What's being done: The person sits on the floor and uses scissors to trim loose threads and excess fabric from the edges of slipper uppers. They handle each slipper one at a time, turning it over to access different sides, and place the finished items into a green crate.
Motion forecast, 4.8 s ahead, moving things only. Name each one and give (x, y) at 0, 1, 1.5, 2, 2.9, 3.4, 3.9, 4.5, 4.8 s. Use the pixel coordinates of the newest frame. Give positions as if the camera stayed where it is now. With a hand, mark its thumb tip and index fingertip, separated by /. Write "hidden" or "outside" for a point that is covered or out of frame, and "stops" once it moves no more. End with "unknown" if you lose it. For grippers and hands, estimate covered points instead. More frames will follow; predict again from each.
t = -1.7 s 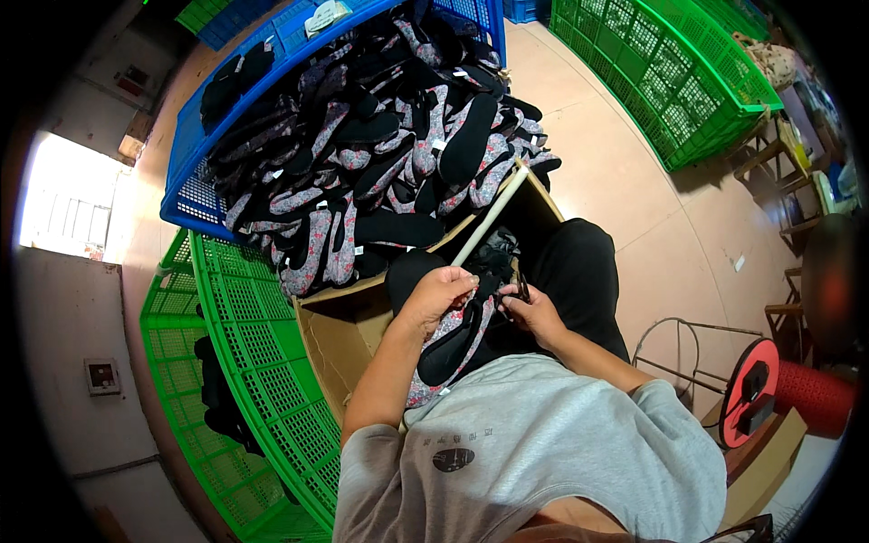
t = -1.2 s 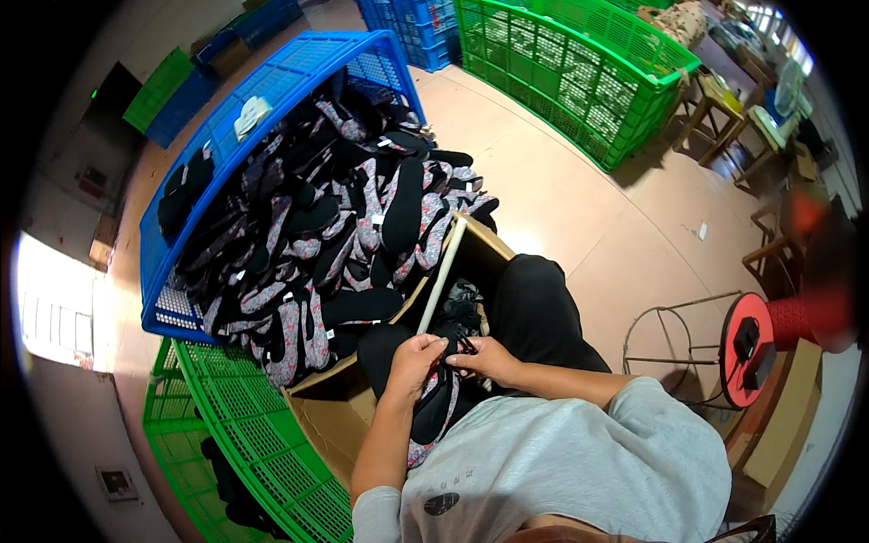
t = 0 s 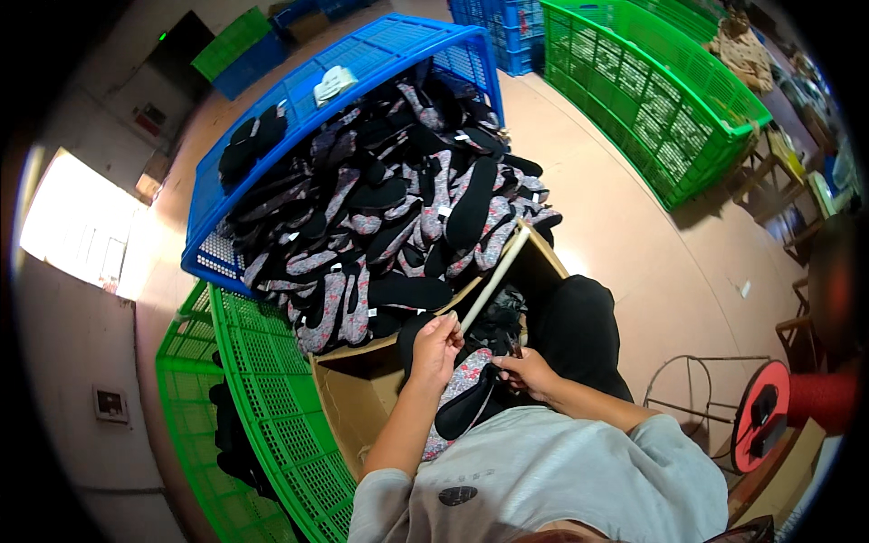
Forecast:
small dark scissors: (516, 352) (525, 342) (535, 331) (512, 366) hidden hidden hidden hidden hidden
left hand: (453, 315)/(453, 323) (492, 362)/(492, 358) (501, 360)/(496, 356) (495, 349)/(493, 352) (499, 347)/(500, 349) stops
right hand: (496, 361)/(505, 366) (503, 352)/(507, 356) (518, 339)/(520, 343) (520, 365)/(516, 368) (503, 365)/(507, 370) stops

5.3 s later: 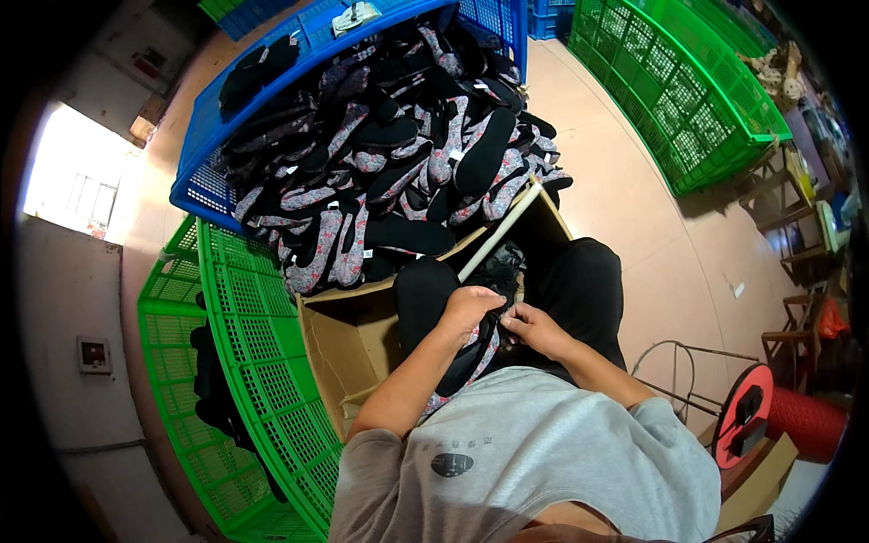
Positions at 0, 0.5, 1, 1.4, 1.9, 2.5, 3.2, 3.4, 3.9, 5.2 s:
small dark scissors: hidden hidden hidden hidden hidden (513, 311) (499, 338) (500, 336) (500, 335) (545, 327)
left hand: (503, 298)/(503, 302) (502, 298)/(501, 301) (503, 298)/(503, 302) (504, 298)/(502, 302) (502, 297)/(501, 301) (490, 295)/(492, 295) (482, 337)/(477, 333) (480, 338)/(476, 336) (478, 335)/(475, 333) (502, 348)/(503, 347)
right hand: (503, 320)/(506, 326) (503, 321)/(507, 326) (504, 321)/(505, 327) (503, 321)/(505, 328) (502, 320)/(504, 328) (523, 317)/(520, 322) (513, 340)/(504, 343) (509, 337)/(502, 344) (508, 330)/(501, 343) (553, 320)/(533, 321)

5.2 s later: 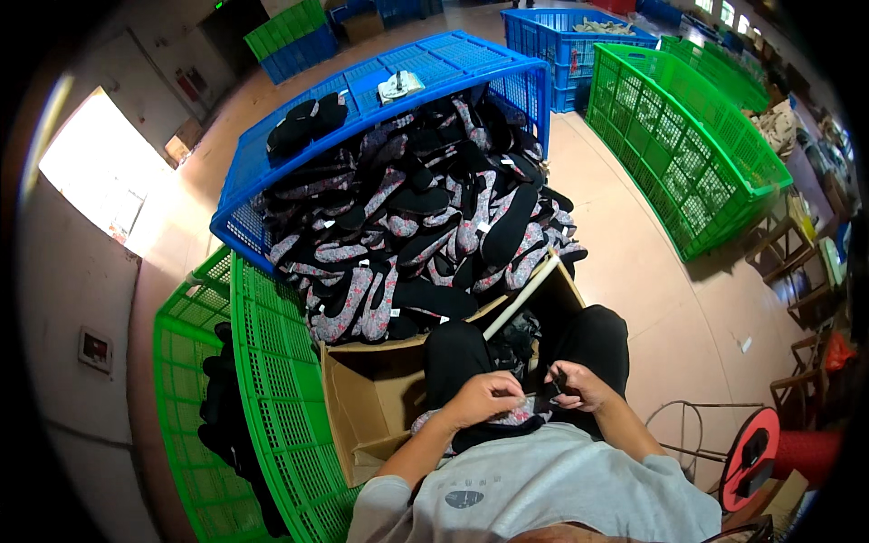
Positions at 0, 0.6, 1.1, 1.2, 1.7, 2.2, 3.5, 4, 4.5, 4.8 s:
floral slipper with black sole: (489, 422) (492, 415) (481, 405) stops
small dark scissors: (558, 384) (535, 298) (531, 274) (532, 276) (528, 282) (529, 279) (517, 280) (517, 253) (537, 262) (540, 259)
small notebook: (401, 88) (401, 88) (401, 88) (401, 88) (401, 88) (406, 86) (490, 277) (467, 285) (498, 244) (498, 248)
white insole-shaped card: (401, 86) (401, 86) (401, 86) (401, 86) (401, 86) (405, 82) (504, 251) (487, 273) (498, 237) (427, 275)
pen with black cap: (399, 81) (399, 81) (399, 81) (399, 81) (399, 81) (401, 78) (498, 256) (476, 246) hidden hidden
left hand: (519, 403)/(520, 401) (541, 387)/(539, 384) (469, 275)/(472, 266) (438, 218)/(438, 213) (389, 95)/(372, 96) (407, 91)/(391, 93) (487, 261)/(490, 250) (469, 259)/(477, 246) (471, 234)/(467, 222) (447, 238)/(452, 239)
right hand: (566, 378)/(548, 379) (524, 306)/(520, 308) (521, 273)/(511, 275) (520, 276)/(511, 278) (516, 283)/(511, 287) (517, 282)/(510, 285) (504, 284)/(509, 270) (517, 275)/(519, 262) (520, 270)/(517, 267) (523, 265)/(521, 263)

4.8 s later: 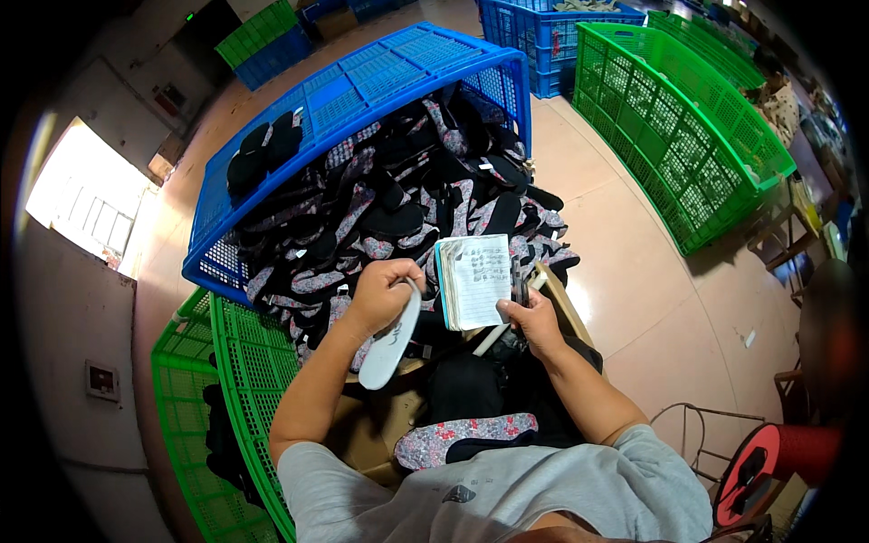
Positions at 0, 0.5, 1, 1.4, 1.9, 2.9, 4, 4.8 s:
small dark scissors: (521, 292) (517, 295) (517, 294) (512, 295) (532, 286) stops
small notebook: (474, 282) (474, 283) (475, 284) (472, 289) (465, 304) (478, 307) (486, 311) (489, 315)
white insole-shaped card: (390, 337) (443, 325) (437, 322) (424, 319) (420, 327) (435, 327) (446, 328) (449, 330)
left hand: (411, 288)/(416, 288) (452, 275)/(438, 256) (448, 264)/(444, 252) (450, 268)/(449, 265) (447, 278)/(443, 277) (461, 284)/(457, 280) (475, 288)/(469, 282) (478, 293)/(472, 287)
right hand: (502, 301)/(500, 296) (498, 306)/(499, 301) (499, 307)/(500, 299) (497, 309)/(497, 303) (522, 286)/(513, 277) (516, 295)/(518, 288) (521, 298)/(520, 278) (524, 294)/(526, 283)

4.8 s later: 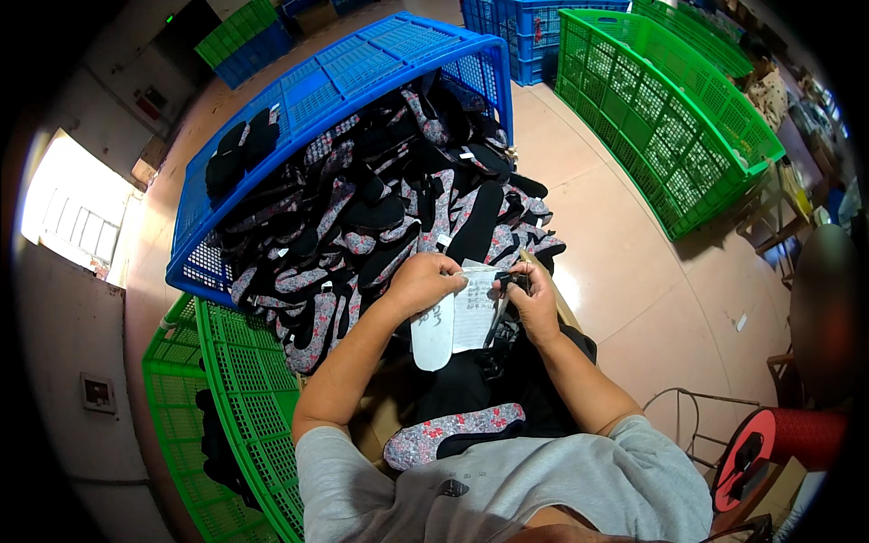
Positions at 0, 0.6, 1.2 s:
small notebook: (474, 308) (486, 313) (498, 304)
white insole-shaped card: (433, 324) (457, 338) (467, 324)
left hand: (462, 285)/(456, 280) (481, 301)/(479, 295) (492, 309)/(483, 310)

